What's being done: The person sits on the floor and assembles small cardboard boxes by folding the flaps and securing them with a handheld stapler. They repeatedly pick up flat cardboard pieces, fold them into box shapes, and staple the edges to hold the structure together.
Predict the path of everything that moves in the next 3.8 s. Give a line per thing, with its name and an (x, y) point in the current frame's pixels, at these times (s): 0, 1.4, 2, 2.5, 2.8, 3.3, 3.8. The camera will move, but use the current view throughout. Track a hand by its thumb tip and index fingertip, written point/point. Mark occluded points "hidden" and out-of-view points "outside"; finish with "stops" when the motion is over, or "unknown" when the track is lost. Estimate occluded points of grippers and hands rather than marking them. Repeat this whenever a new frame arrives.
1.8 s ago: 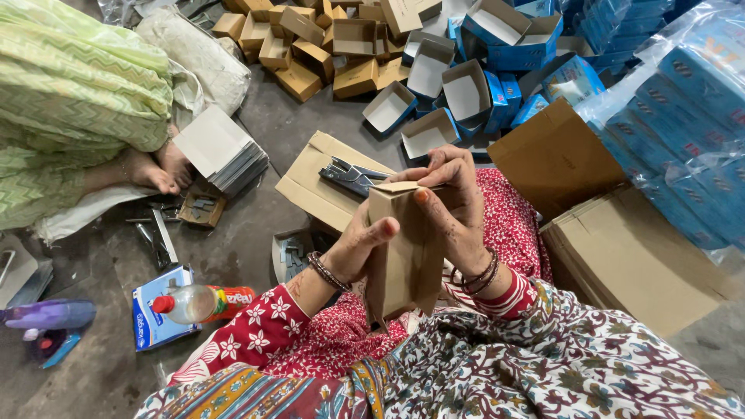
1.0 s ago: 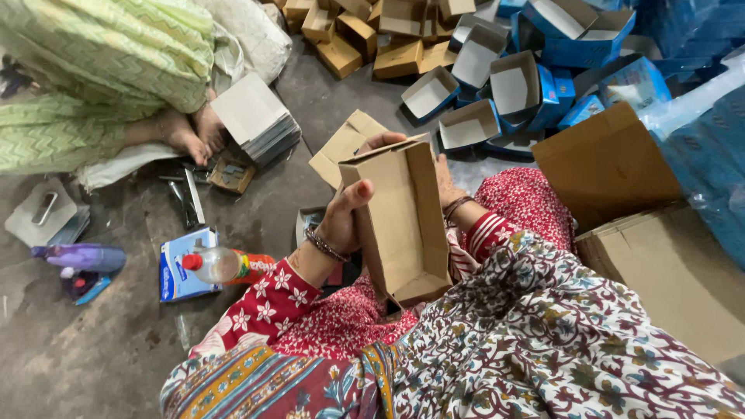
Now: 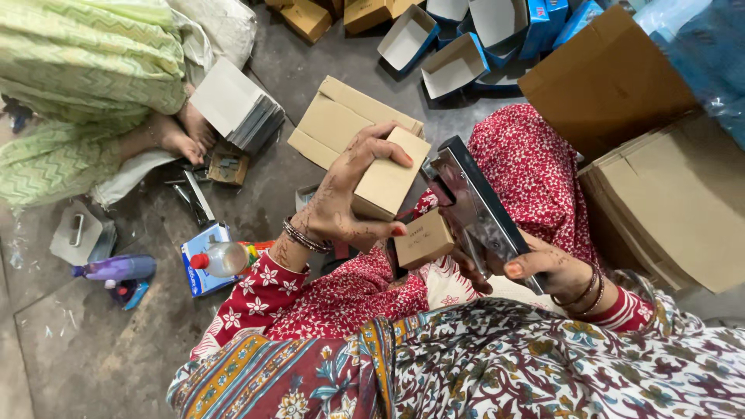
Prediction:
black and silver stapler: (480, 213) (454, 249) (436, 236) (393, 209) (364, 191) (309, 156) (309, 156)
brown cardboard box: (389, 175) (399, 198) (377, 178) (332, 145) (399, 114) (420, 200) (406, 191)
left hand: (402, 236)/(402, 161) (413, 248)/(414, 178) (401, 223)/(391, 152) (365, 173)/(292, 90) (372, 185)/(317, 85) (391, 189)/(413, 133) (370, 175)/(401, 136)
right hand: (511, 270)/(459, 238) (480, 312)/(451, 270) (455, 277)/(431, 245) (386, 159)/(387, 135) (467, 80)/(434, 87) (454, 155)/(429, 151) (469, 124)/(428, 104)

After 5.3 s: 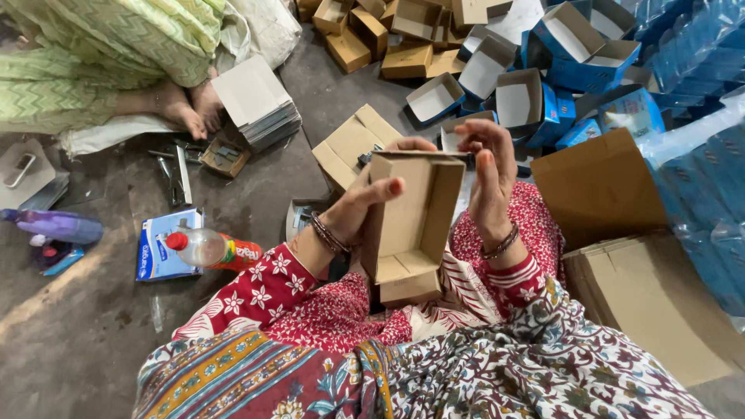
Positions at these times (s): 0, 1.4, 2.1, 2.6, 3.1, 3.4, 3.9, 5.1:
black and silver stapler: (372, 157) (524, 235) (480, 250) (476, 269) (463, 279) (504, 228) (422, 132) (373, 173)
brown cardboard box: (411, 215) (418, 187) (424, 220) (427, 218) (430, 229) (414, 241) (403, 258) (403, 258)
left hand: (400, 184)/(429, 150) (444, 236)/(448, 173) (445, 275)/(459, 209) (445, 267)/(457, 206) (446, 269)/(457, 210) (445, 221)/(437, 186) (368, 190)/(348, 166) (395, 202)/(377, 180)
right hand: (459, 164)/(458, 138) (536, 282)/(469, 252) (460, 297)/(456, 296) (479, 328)/(450, 279) (450, 330)/(443, 302) (491, 272)/(475, 242) (426, 168)/(431, 143) (392, 198)/(402, 171)

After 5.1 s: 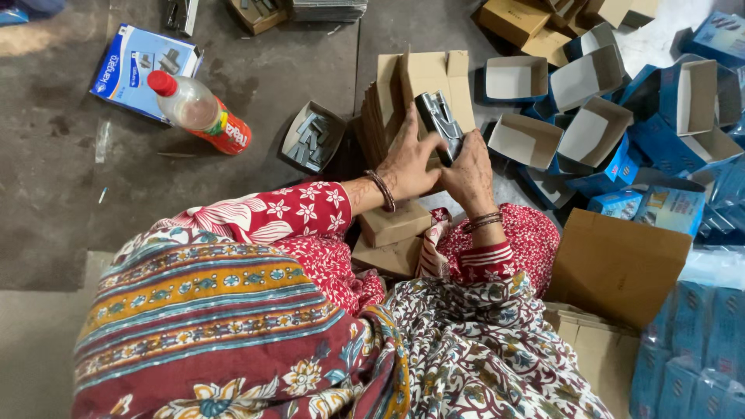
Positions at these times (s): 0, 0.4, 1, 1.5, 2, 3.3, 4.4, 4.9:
black and silver stapler: (440, 126) (495, 122) (482, 123) (465, 123) (465, 123) (491, 154) (607, 298) (558, 278)
brown cardboard box blank: (435, 95) (448, 110) (543, 111) (523, 225) (510, 218) (516, 173) (551, 209) (543, 230)
left hand: (438, 165)/(434, 132) (421, 127)/(419, 113) (512, 112)/(513, 62) (543, 148)/(560, 123) (551, 151)/(561, 128) (541, 124)/(548, 85) (500, 248)/(550, 197) (487, 272)/(538, 220)
right hand: (435, 159)/(463, 137) (475, 148)/(483, 131) (536, 142)/(535, 120) (615, 197)/(621, 180) (572, 181)/(573, 176) (463, 175)/(497, 139) (527, 325)/(493, 268) (469, 298)/(462, 287)

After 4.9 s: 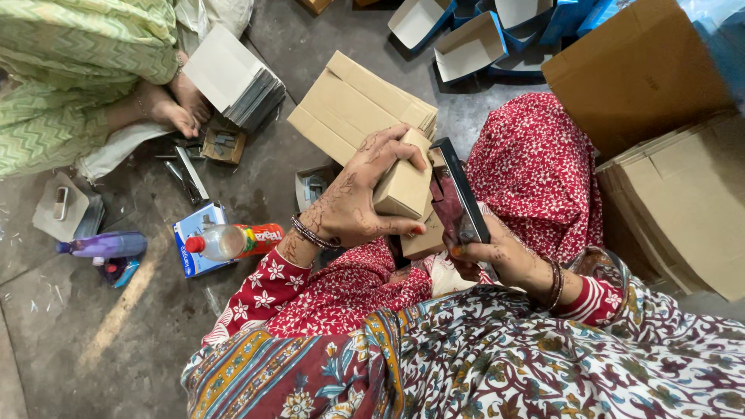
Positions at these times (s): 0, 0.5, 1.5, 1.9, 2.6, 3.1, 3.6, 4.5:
black and silver stapler: (459, 198) (453, 228) (390, 163) (345, 115) (345, 115) (345, 115) (345, 115) (399, 129)
brown cardboard box blank: (404, 178) (400, 177) (349, 97) (404, 127) (416, 169) (419, 181) (411, 204) (356, 169)
left hand: (420, 234)/(418, 164) (415, 228)/(415, 164) (356, 139)/(281, 58) (378, 147)/(335, 65) (391, 146)/(413, 123) (384, 161)/(407, 126) (389, 169)/(406, 121) (309, 138)/(336, 120)
right hand: (459, 253)/(453, 247) (475, 290)/(448, 258) (415, 87)/(401, 95) (458, 103)/(446, 93) (476, 136)/(439, 114) (430, 165)/(434, 129) (411, 173)/(426, 161) (393, 142)/(394, 97)

